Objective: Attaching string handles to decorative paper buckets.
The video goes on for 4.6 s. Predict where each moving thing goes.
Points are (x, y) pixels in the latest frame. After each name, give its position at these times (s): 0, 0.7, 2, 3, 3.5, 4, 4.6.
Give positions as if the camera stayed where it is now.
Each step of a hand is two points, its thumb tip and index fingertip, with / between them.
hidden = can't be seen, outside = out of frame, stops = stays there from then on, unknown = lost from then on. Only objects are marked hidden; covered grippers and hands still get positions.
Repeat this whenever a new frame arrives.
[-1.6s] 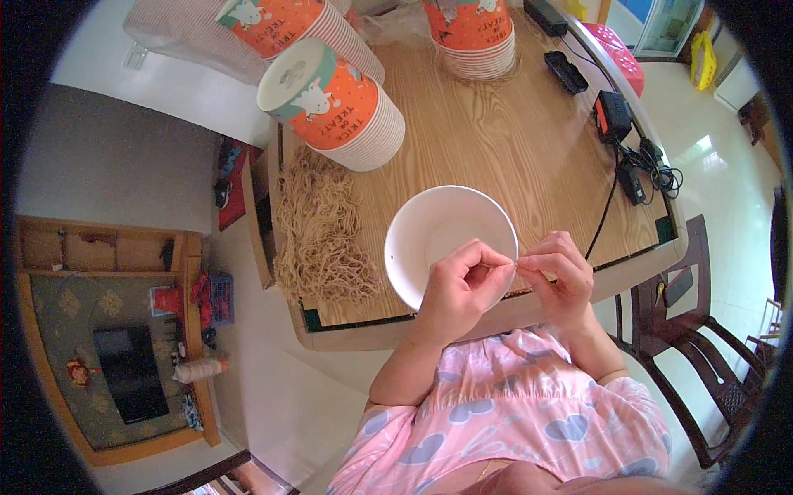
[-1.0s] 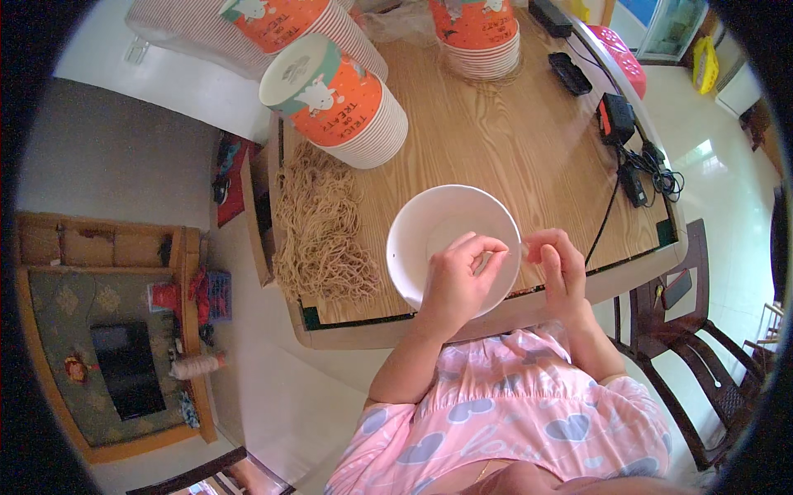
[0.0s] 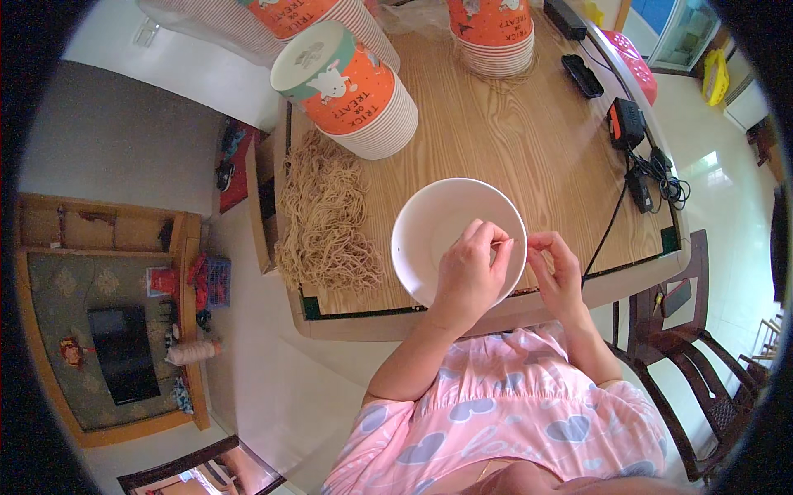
white-lined paper bucket: (457, 240) (456, 241) (455, 242) (453, 228) (451, 256) (451, 202) (456, 204)
piece of jute string: (508, 243) (513, 243) (511, 241) (480, 275) (505, 285) (486, 257) (484, 265)
left hand: (509, 242)/(500, 242) (508, 245)/(506, 241) (509, 244)/(506, 235) (482, 227)/(479, 223) (499, 300)/(500, 290) (470, 252)/(475, 245) (462, 267)/(473, 249)
right hand: (530, 252)/(527, 245) (529, 253)/(526, 244) (522, 237)/(521, 233) (517, 260)/(516, 254) (506, 260)/(505, 254) (495, 269)/(493, 262) (491, 273)/(491, 267)

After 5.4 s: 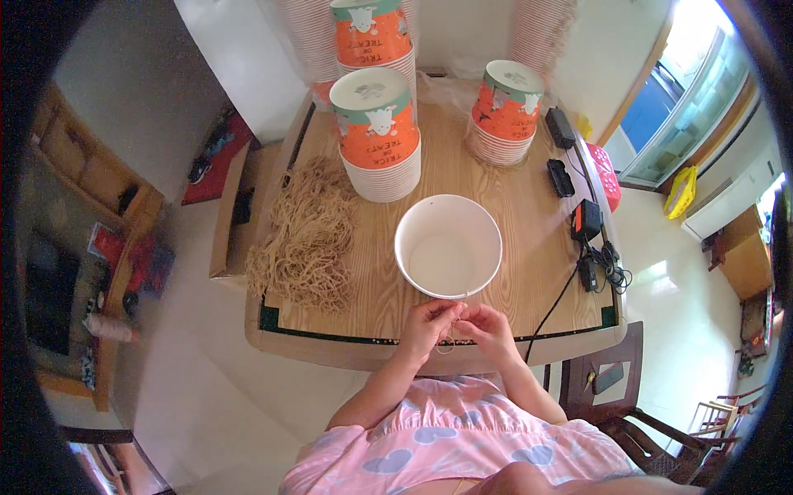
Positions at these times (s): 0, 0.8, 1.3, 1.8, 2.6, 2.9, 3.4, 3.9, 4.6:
piece of jute string: (456, 324) (463, 311) (462, 311) (454, 313) (461, 308) (457, 309) (465, 301) stops
left hand: (458, 307)/(462, 304) (452, 305)/(457, 303) (450, 305)/(453, 303) (445, 317)/(441, 313) (455, 313)/(455, 307) (457, 317)/(455, 308) (460, 310)/(457, 299) stops
right hand: (459, 324)/(459, 317) (484, 308)/(481, 322) (482, 312)/(482, 319) (460, 319)/(467, 318) (469, 306)/(469, 306) (461, 313)/(464, 306) (467, 310)/(471, 306) (478, 293)/(476, 304) (475, 310)/(475, 308)

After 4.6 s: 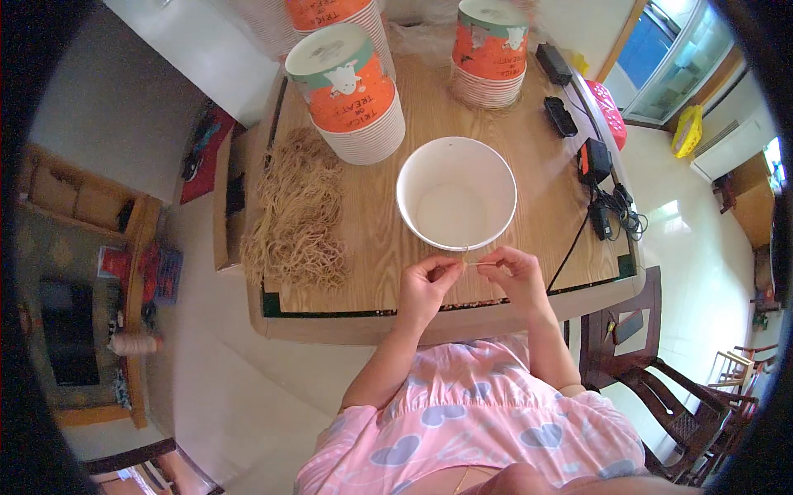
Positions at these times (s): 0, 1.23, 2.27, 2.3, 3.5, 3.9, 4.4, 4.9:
piece of jute string: (466, 262) (448, 270) (466, 264) (467, 264) (472, 263) stops
left hand: (461, 266)/(459, 265) (446, 309)/(445, 303) (460, 257)/(463, 246) (458, 252)/(462, 241) (469, 274)/(469, 268) (466, 275)/(467, 266) (462, 269)/(457, 265) (467, 267)/(467, 265)

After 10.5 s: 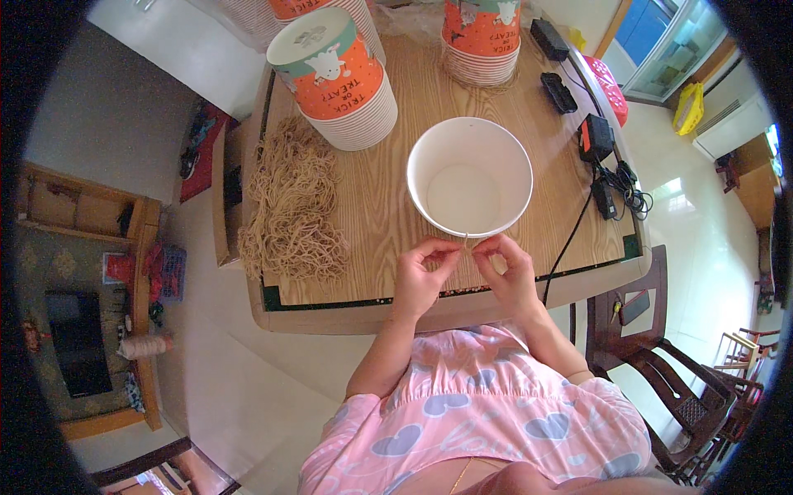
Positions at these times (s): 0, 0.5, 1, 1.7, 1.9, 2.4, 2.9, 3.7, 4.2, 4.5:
right hand: (477, 260)/(478, 251) (472, 265)/(473, 258) (470, 269)/(471, 261) (471, 269)/(471, 260) (474, 264)/(475, 258) (475, 263)/(476, 257) (478, 258)/(480, 255) (467, 248)/(465, 241) (472, 250)/(471, 244) (471, 261)/(474, 260)

